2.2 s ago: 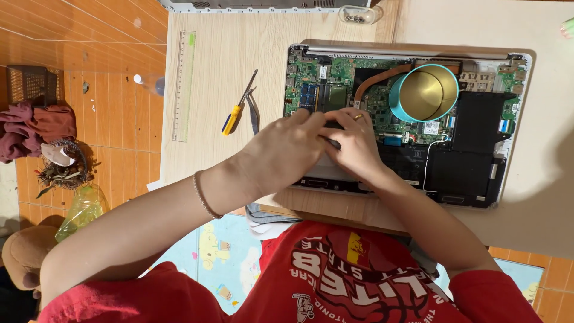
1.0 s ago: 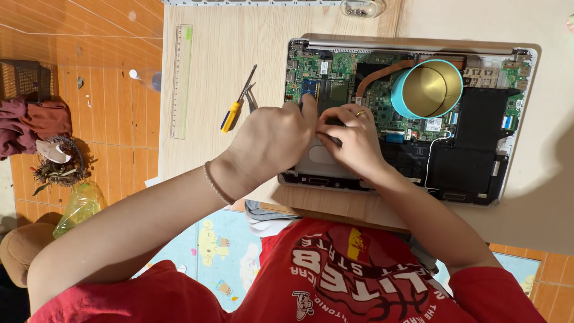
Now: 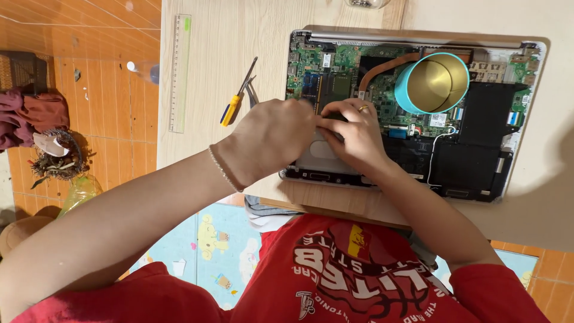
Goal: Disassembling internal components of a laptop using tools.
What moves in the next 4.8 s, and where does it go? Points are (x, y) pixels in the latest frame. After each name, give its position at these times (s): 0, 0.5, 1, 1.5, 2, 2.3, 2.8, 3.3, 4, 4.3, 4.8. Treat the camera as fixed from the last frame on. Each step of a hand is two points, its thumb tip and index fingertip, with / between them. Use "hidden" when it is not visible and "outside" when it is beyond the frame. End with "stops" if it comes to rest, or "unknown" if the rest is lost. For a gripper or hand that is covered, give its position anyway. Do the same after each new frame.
teal tin cup with gold interior: (433, 83) (433, 83) (433, 83) (433, 83) (433, 83) (433, 83) (433, 83) (489, 71) (570, 66) outside outside
yellow and red handled screwdriver: hidden hidden hidden hidden hidden (225, 123) (265, 123) (271, 121) (324, 127) (324, 147) (392, 211)
left hand: (305, 131)/(300, 126) (290, 144)/(294, 142) (297, 127)/(294, 126) (303, 135)/(309, 134) (278, 125)/(270, 121) (237, 129)/(233, 116) (269, 128)/(266, 114) (277, 127)/(276, 114) (320, 131)/(324, 120) (323, 149)/(326, 138) (387, 209)/(394, 201)
right hand: (323, 132)/(319, 124) (325, 133)/(326, 127) (322, 131)/(319, 127) (326, 137)/(323, 129) (321, 131)/(312, 120) (320, 141)/(311, 124) (417, 124)/(474, 32) (452, 103)/(528, 45) (513, 103)/outside (519, 100)/outside (569, 122)/outside

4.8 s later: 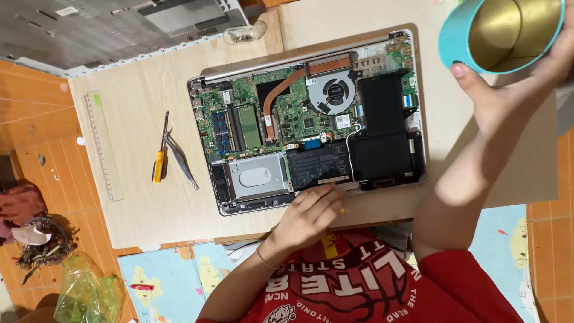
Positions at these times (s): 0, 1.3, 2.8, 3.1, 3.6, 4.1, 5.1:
teal tin cup with gold interior: (502, 32) (428, 99) (390, 90) (387, 94) stops
yellow and red handled screwdriver: (341, 211) (329, 216) (344, 155) (353, 144) (356, 141) (350, 143) (351, 141)
left hand: (338, 210)/(339, 201) (326, 204)/(335, 192) (344, 171)/(335, 156) (357, 159)/(343, 150) (358, 154)/(348, 143) (352, 155)/(341, 144) (352, 152)/(342, 142)
right hand: (466, 79)/(549, 31) (402, 121)/(457, 82) (372, 112)/(416, 73) (373, 114)/(409, 81) stops

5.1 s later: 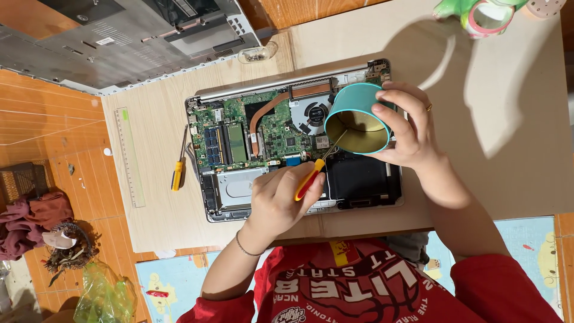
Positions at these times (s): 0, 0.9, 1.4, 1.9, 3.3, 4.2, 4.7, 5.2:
teal tin cup with gold interior: (360, 119) (445, 69) (463, 43) stops
yellow and red handled screwdriver: (319, 164) (329, 119) (347, 102) (348, 101) (322, 90) (377, 82) stops
left hand: (322, 175)/(310, 165) (318, 120)/(319, 117) (341, 104)/(338, 102) (343, 106)/(340, 102) (317, 93)/(312, 88) (386, 86)/(379, 71) (386, 89)/(380, 75) (382, 88)/(379, 73)
right hand: (349, 138)/(375, 107) (420, 98)/(466, 57) (405, 115)/(399, 101) (406, 116)/(394, 99) (391, 107)/(389, 93) (385, 98)/(396, 88) (386, 98)/(396, 86) (390, 96)/(395, 85)

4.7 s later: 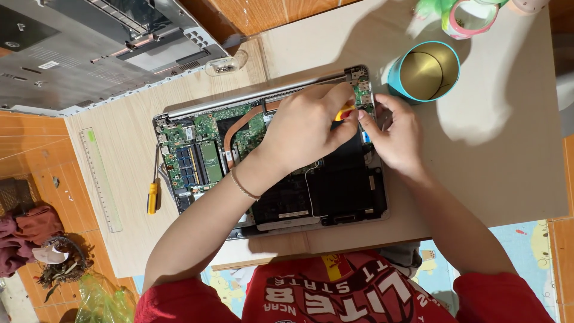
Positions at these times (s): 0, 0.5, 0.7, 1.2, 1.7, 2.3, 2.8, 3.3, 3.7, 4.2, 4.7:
left hand: (352, 116)/(344, 102) (348, 116)/(343, 100) (349, 116)/(342, 101) (348, 115)/(342, 101) (352, 115)/(348, 97) (365, 106)/(348, 96) (347, 110)/(330, 104) (351, 110)/(338, 101) (359, 108)/(345, 98) (371, 112)/(370, 108) (371, 103)/(376, 90)
right hand: (360, 113)/(370, 100) (365, 110)/(370, 98) (366, 112)/(370, 99) (365, 111)/(369, 97) (364, 110)/(368, 98) (366, 109)/(370, 97) (363, 105)/(366, 101) (365, 104)/(365, 99) (365, 104)/(365, 98) (371, 109)/(374, 110) (372, 106)/(374, 113)

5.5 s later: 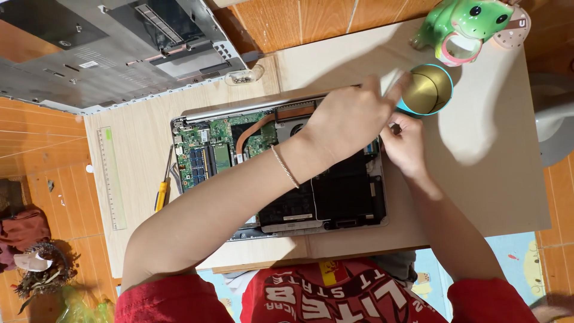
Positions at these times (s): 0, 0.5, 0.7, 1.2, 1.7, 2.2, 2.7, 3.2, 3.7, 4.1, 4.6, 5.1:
yellow and red handled screwdriver: hidden hidden hidden hidden hidden hidden hidden hidden (364, 107) (272, 199) (287, 233) (323, 260)
left hand: (381, 109)/(403, 70) (383, 115)/(398, 90) (395, 121)/(428, 107) (380, 133)/(386, 129) (366, 130)/(366, 122) (378, 121)/(376, 122) (387, 105)/(386, 105) (369, 123)/(367, 124) (338, 125)/(358, 106) (275, 206)/(271, 190) (294, 228)/(285, 226) (318, 246)/(312, 248)
right hand: (377, 120)/(377, 123) (378, 120)/(378, 116) (376, 119)/(378, 117) (384, 116)/(386, 104) (373, 121)/(372, 121) (372, 121)/(376, 123) (372, 120)/(375, 122) (376, 124)/(385, 124) (408, 117)/(417, 110) (399, 127)/(465, 81) (371, 209)/(373, 187) (364, 218)/(370, 186)

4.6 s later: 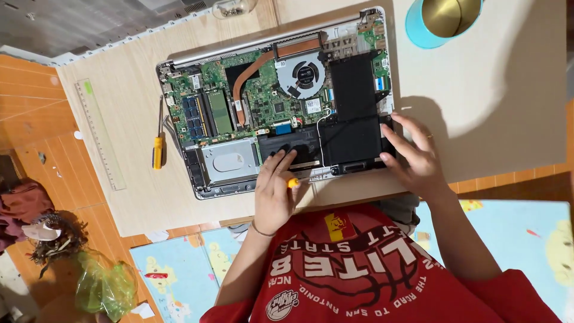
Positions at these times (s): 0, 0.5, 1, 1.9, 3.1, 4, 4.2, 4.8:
yellow and red handled screwdriver: (293, 183) (332, 208) (340, 203) (330, 179) (337, 180) (332, 172) (342, 182) (340, 178)
left hand: (300, 177)/(290, 176) (326, 195)/(320, 197) (334, 200)/(334, 195) (322, 174)/(322, 170) (328, 172)/(329, 166) (324, 171)/(327, 163) (339, 175)/(336, 169) (346, 178)/(337, 170)
right hand: (382, 152)/(385, 128) (373, 163)/(381, 126) (368, 156)/(380, 118) (363, 174)/(356, 162) (359, 171)/(355, 163) (374, 164)/(364, 154) (371, 168)/(367, 155) (389, 168)/(388, 128)

